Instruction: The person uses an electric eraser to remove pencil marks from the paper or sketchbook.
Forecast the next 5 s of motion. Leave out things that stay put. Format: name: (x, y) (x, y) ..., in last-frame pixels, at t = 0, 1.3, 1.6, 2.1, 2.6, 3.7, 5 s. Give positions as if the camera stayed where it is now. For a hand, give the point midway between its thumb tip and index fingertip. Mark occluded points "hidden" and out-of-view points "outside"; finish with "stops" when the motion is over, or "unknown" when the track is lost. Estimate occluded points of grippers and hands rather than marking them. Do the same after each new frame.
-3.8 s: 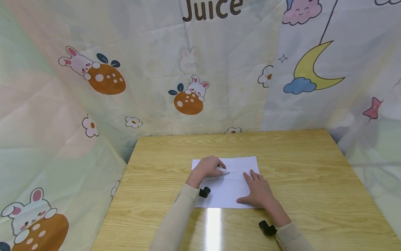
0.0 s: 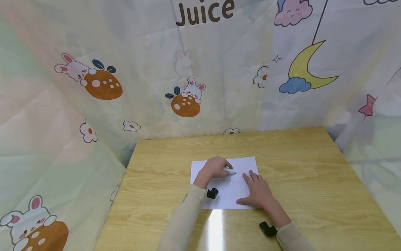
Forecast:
white electric eraser: (229, 171) (231, 171) (229, 171) (231, 171) (231, 171) (194, 184) (198, 183)
left hand: (232, 172) (233, 172) (234, 173) (234, 173) (234, 174) (199, 185) (202, 186)

